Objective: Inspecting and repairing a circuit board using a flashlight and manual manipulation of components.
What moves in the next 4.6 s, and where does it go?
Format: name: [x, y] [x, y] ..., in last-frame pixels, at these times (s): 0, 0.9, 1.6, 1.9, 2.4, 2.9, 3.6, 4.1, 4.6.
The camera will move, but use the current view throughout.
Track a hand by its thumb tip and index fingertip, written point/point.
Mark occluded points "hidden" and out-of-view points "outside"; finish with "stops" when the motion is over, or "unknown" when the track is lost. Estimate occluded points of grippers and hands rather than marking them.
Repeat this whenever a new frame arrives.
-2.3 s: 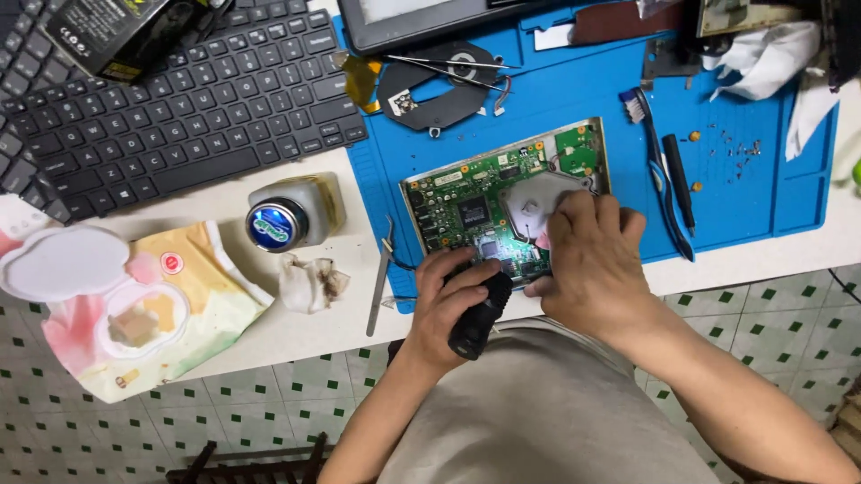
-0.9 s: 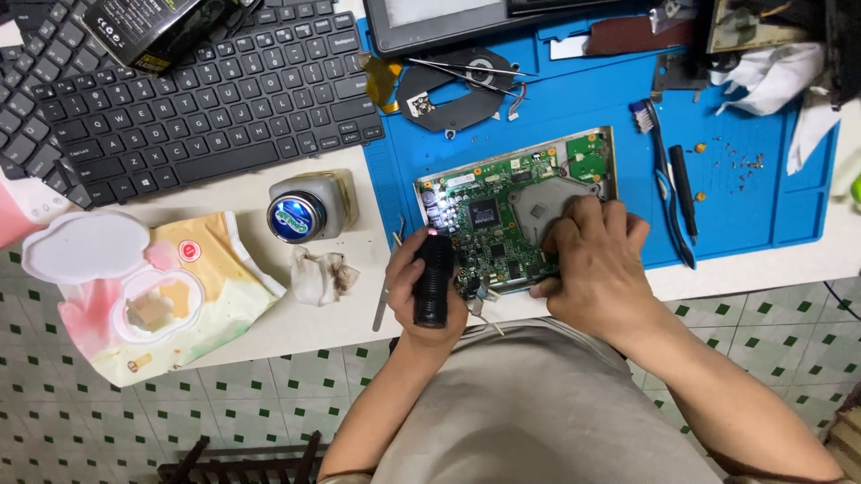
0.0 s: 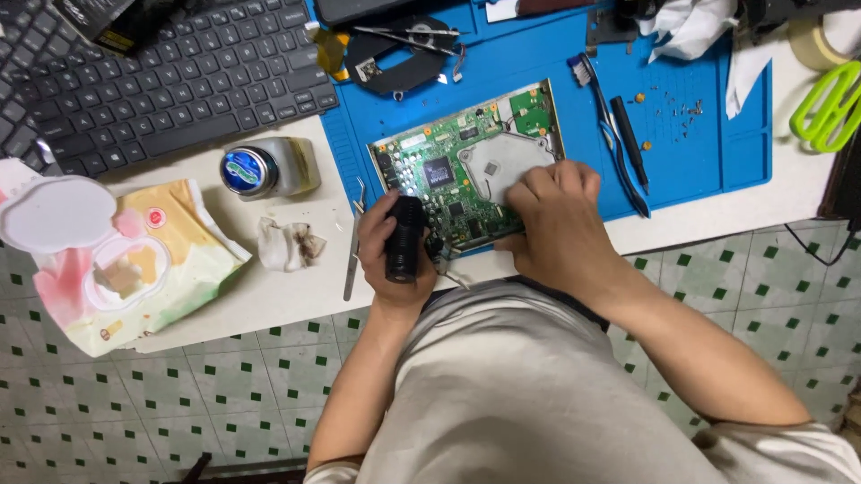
black flashlight: [404, 239] [424, 255] [468, 251] [472, 252] [460, 244] [448, 246] [394, 111] outside hidden
left hand: [421, 223]/[392, 221] [455, 251]/[417, 236] [464, 242]/[474, 233] [468, 237]/[480, 227] [470, 248]/[459, 231] [445, 257]/[447, 237] [419, 143]/[385, 81] [371, 18]/outside outside
right hand: [504, 244]/[514, 207] [530, 239]/[526, 193] [524, 217]/[526, 197] [513, 220]/[530, 199] [517, 215]/[531, 196] [515, 224]/[532, 206] [520, 226]/[533, 201] [529, 219]/[538, 198] [536, 218]/[536, 200]

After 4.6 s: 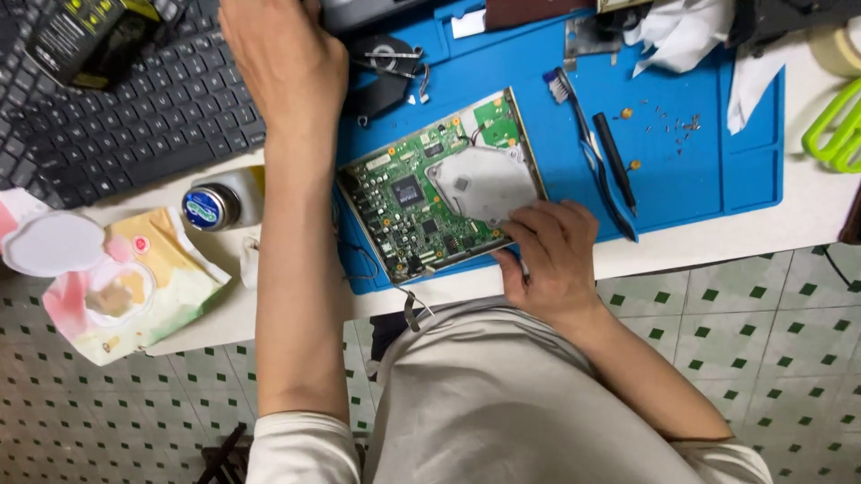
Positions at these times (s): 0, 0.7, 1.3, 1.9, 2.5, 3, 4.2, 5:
green circuit board: [413, 203] [415, 199] [416, 216] [430, 218] stops
curved metal tweezers: [333, 253] [333, 253] [333, 253] [332, 246] [321, 265] [480, 268] [588, 211] [568, 218]
crumpled stained wipe: [250, 261] [250, 261] [250, 261] [250, 261] [250, 261] [250, 261] [318, 238] [272, 244]
left hand: [301, 24]/outside [382, 241]/[361, 225] [380, 252]/[371, 247] [338, 270]/[305, 258] [322, 270]/[319, 275] [465, 306]/[453, 294] [310, 254]/[307, 239] [275, 272]/[254, 248]
right hand: [498, 253]/[504, 231] [496, 241]/[504, 228] [578, 218]/[588, 203] [607, 201]/[621, 181] [598, 255]/[601, 250] [483, 281]/[476, 273] [589, 224]/[587, 223] [597, 222]/[589, 216]

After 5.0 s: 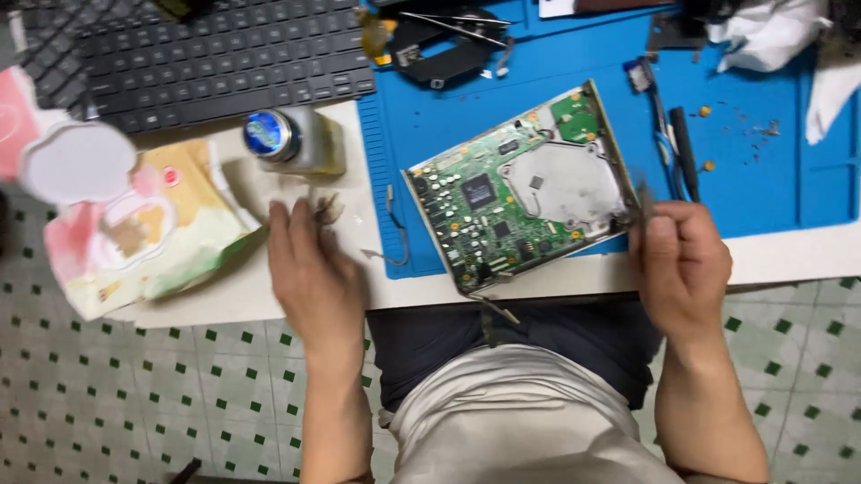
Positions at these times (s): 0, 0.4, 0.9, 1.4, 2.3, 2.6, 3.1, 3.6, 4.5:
curved metal tweezers: [643, 212] [571, 213] [568, 196] [556, 196] [550, 201] [546, 203] [551, 198] hidden hidden
left hand: [317, 235]/[301, 203] [384, 269]/[387, 256] [462, 266]/[452, 249] [461, 267]/[461, 262] [462, 270]/[462, 265] [461, 269]/[463, 264] [458, 269]/[464, 264] [454, 265]/[462, 261] [457, 268]/[464, 253]
right hand: [679, 215]/[666, 212] [611, 226]/[618, 247] [575, 214]/[594, 218] [586, 225]/[580, 211] [584, 230]/[571, 219] [582, 234]/[570, 221] [582, 216]/[576, 212] [585, 214]/[587, 226] [570, 228]/[565, 234]

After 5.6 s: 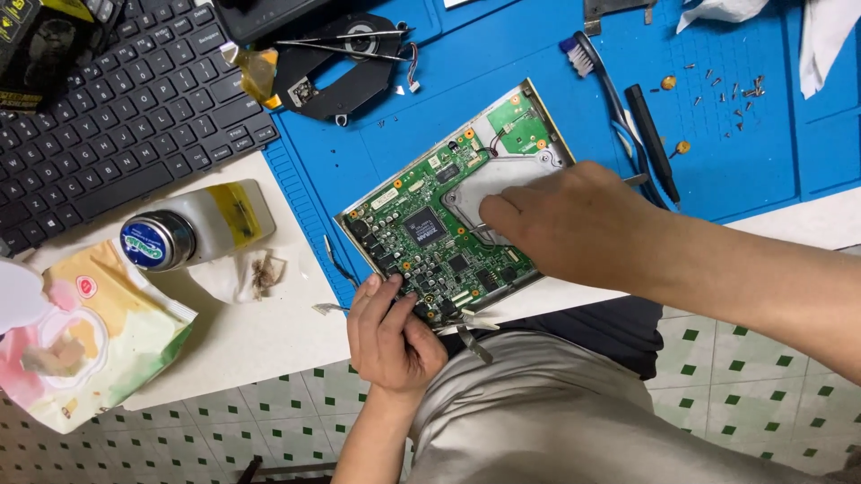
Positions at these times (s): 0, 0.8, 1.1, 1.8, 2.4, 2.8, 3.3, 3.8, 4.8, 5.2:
green circuit board: [436, 238] [440, 241] [443, 242] [447, 246] [446, 246] [443, 245] [443, 246] [449, 242] stops
silver metal casing tray: [471, 206] [479, 215] [484, 217] [490, 217] [488, 216] [487, 216] [492, 214] stops
curved metal tweezers: [632, 180] [626, 203] hidden hidden [552, 228] [521, 272] [532, 251] [537, 245] [526, 227] [536, 228]
left hand: [401, 322]/[412, 299] [403, 326]/[411, 296] [404, 323]/[412, 293] [408, 329]/[416, 295] [400, 324]/[395, 305] [398, 325]/[388, 310] [399, 320]/[388, 303] [398, 318]/[391, 308] [403, 313]/[398, 311] [398, 318]/[394, 302]
right hand: [531, 215]/[514, 224] [523, 235]/[504, 234] [537, 252]/[511, 247] [523, 247]/[544, 251] [600, 234]/[598, 237] [513, 291]/[536, 263] [517, 288]/[562, 280] [522, 278]/[557, 280] [536, 261]/[550, 273] [530, 265]/[556, 284]

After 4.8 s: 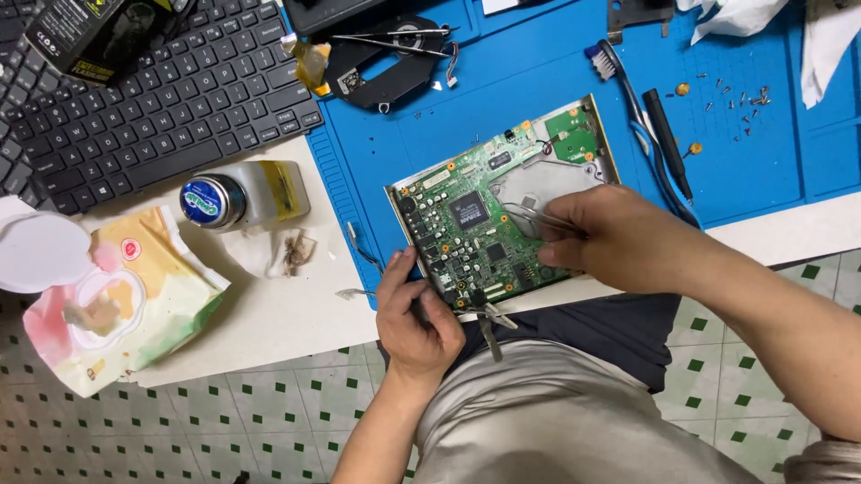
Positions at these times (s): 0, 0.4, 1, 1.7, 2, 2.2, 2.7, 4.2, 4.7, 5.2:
green circuit board: [476, 223] [480, 225] [487, 221] [508, 215] [506, 200] [500, 202] [498, 203] [487, 260] stops
curved metal tweezers: [546, 219] [556, 218] [575, 211] [615, 193] [618, 164] [612, 151] [607, 159] [560, 282] [557, 283] [553, 276]
left hand: [428, 292]/[423, 290] [422, 296]/[419, 282] [425, 297]/[419, 281] [423, 301]/[421, 285] [418, 305]/[418, 289] [407, 302]/[406, 273] [416, 222]/[387, 175] [468, 205]/[467, 177] [470, 198]/[488, 180] [481, 192]/[495, 180]
right hand: [554, 251]/[567, 262] [549, 253]/[574, 270] [564, 250]/[583, 262] [601, 236]/[613, 236] [612, 213]/[617, 216] [602, 208]/[634, 211] [589, 211]/[630, 215] [553, 297]/[563, 311] [553, 295]/[550, 302] [556, 283]/[525, 262]

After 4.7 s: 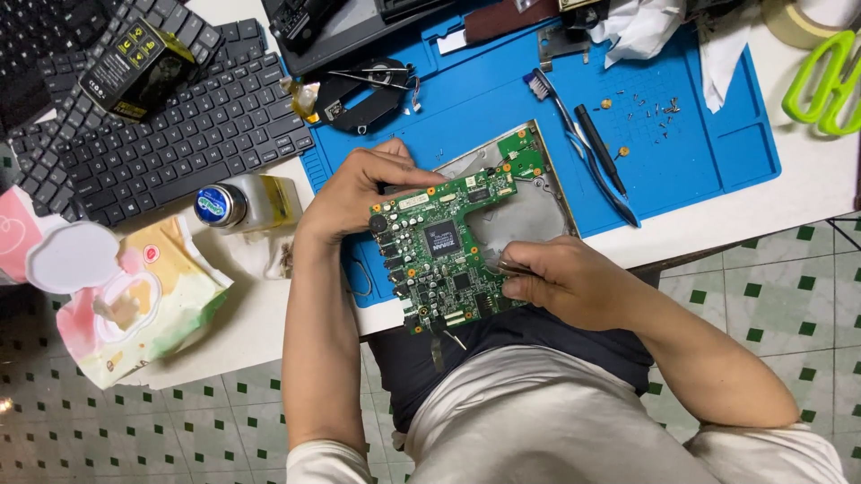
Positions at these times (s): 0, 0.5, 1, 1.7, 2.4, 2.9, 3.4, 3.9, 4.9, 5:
green circuit board: [448, 251] [447, 248] [447, 243] [455, 234] [504, 163] [497, 167] [495, 146] [442, 188] [404, 258] [401, 261]
curved metal tweezers: [514, 269] [515, 267] [513, 261] [531, 238] [563, 186] [566, 187] [575, 149] [539, 198] [480, 281] [478, 281]
left hand: [430, 194]/[443, 178] [437, 188]/[447, 176] [438, 180]/[442, 172] [421, 168]/[439, 166] [428, 149]/[446, 134] [450, 170]/[454, 164] [454, 152]/[457, 157] [354, 128]/[450, 166] [404, 217]/[419, 207] [412, 229]/[425, 219]
right hand: [511, 278]/[510, 287] [517, 272]/[491, 255] [517, 272]/[492, 254] [520, 270]/[511, 277] [572, 225]/[564, 237] [579, 236]/[583, 242] [585, 220]/[571, 225] [524, 234]/[533, 258] [468, 296]/[480, 307] [467, 292]/[480, 305]

